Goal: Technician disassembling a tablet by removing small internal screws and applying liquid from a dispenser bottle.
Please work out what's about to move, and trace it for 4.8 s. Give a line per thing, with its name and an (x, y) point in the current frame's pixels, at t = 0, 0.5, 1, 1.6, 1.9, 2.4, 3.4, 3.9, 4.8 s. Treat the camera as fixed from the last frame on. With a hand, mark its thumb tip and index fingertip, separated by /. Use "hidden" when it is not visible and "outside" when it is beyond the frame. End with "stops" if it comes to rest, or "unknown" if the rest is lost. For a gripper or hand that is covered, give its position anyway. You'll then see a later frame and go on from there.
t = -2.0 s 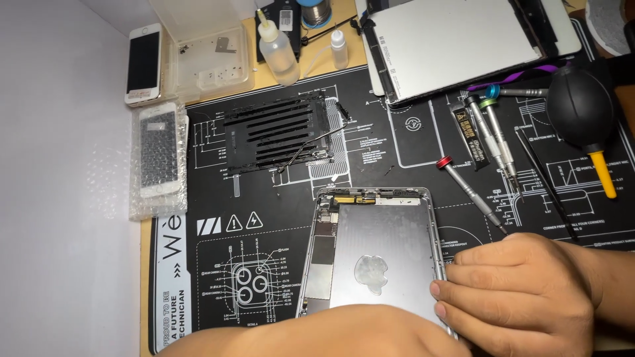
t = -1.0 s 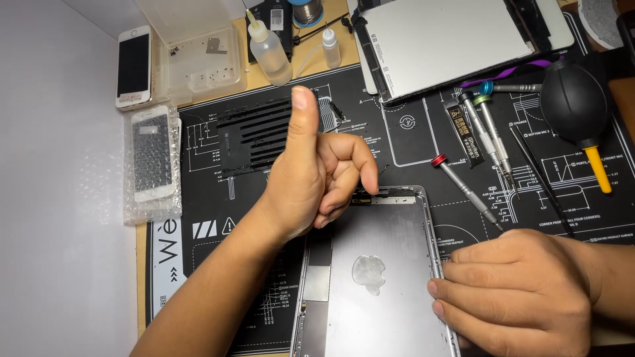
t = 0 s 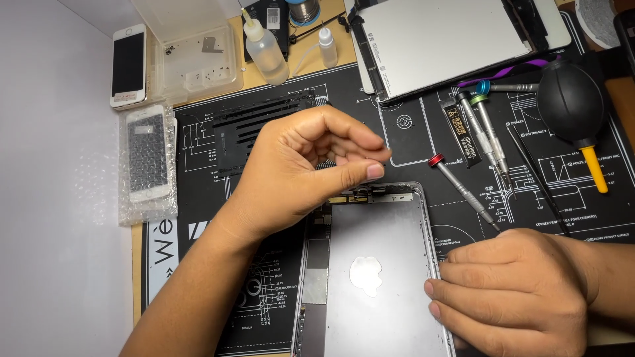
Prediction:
left hand: (381, 173)/(374, 146) (365, 142)/(361, 151) (356, 167)/(382, 164) (381, 191)/(383, 174) (388, 196)/(369, 193) (379, 187)/(356, 199) (364, 179)/(357, 193) (357, 176)/(356, 193) (366, 182)/(356, 192)
right hand: (453, 333)/(437, 310) (450, 333)/(437, 312) (455, 334)/(437, 312) (453, 339)/(431, 313) (439, 341)/(422, 308) (426, 317)/(420, 301) (425, 311)/(423, 291) (531, 138)/(543, 155) (480, 195)/(482, 177)

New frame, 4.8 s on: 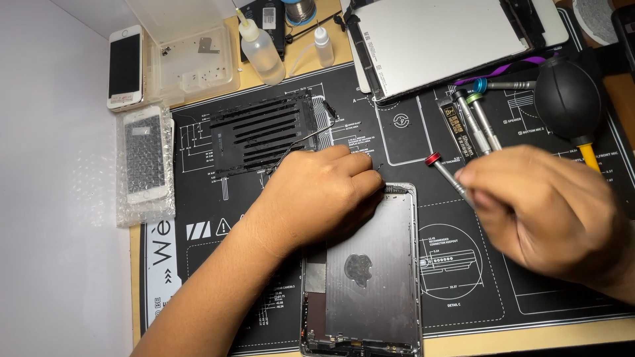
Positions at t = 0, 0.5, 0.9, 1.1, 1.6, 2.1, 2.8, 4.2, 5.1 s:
thin black pry tool: hidden (463, 237) (422, 255) (418, 254) (409, 255) (410, 253) (407, 253) (410, 251) (454, 228)
left hand: (360, 181)/(351, 191) (345, 178)/(346, 197) (346, 181)/(348, 198) (348, 180)/(348, 197) (353, 184)/(347, 198) (350, 184)/(350, 197) (352, 184)/(350, 197) (356, 187)/(349, 190) (339, 188)/(343, 188)
right hand: (473, 193)/(474, 175) (457, 251)/(442, 226) (431, 272)/(425, 266) (425, 274)/(419, 266) (417, 277)/(410, 266) (408, 265)/(412, 260) (396, 272)/(399, 241) (409, 264)/(391, 228) (457, 248)/(421, 216)

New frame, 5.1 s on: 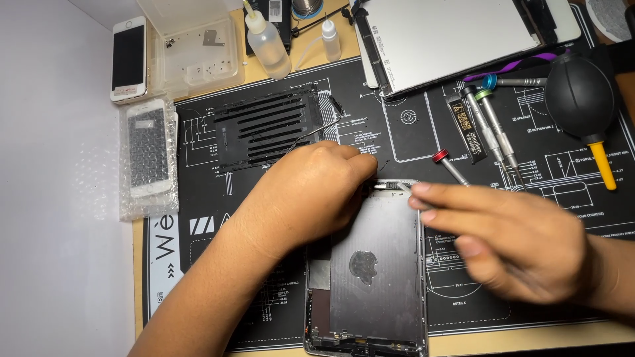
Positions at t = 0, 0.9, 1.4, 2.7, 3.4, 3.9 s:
open silver tablet housing with Apple logo: (364, 267) (364, 267) (363, 267) (363, 267) (381, 262) (392, 253)
thin black pry tool: (464, 227) (531, 164) (502, 227) (488, 185) stops
left hand: (345, 186)/(348, 185) (328, 184)/(344, 186) (332, 175)/(332, 187) (343, 181)/(328, 185) (279, 206)/(340, 189) (295, 211)/(343, 196)
right hand: (466, 247)/(429, 215) (467, 187)/(498, 134) (489, 186)/(490, 146) outside/(416, 334) (486, 324)/(494, 307) (555, 353)/(513, 311)

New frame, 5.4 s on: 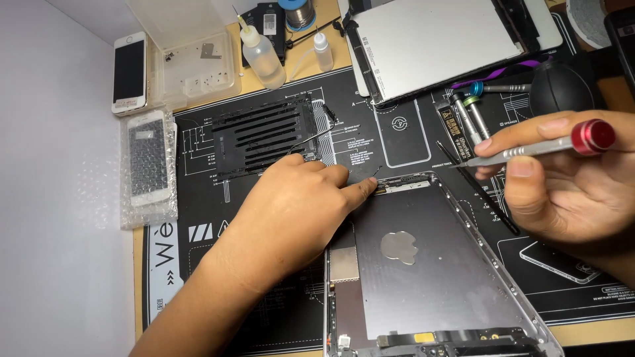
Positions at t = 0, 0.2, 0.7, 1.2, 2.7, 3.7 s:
red-capped silver screwdriver: (526, 151) (518, 160) (453, 181) (412, 180) (410, 201) (389, 200)
left hand: (335, 206)/(371, 183) (334, 207)/(370, 188) (321, 207)/(341, 207) (328, 203)/(338, 204) (335, 195)/(342, 199) (335, 202)/(352, 188)
right hand: (512, 152)/(550, 114) (497, 162)/(541, 118) (438, 190)/(481, 177) (405, 194)/(432, 176) (419, 215)/(409, 185) (448, 215)/(397, 216)

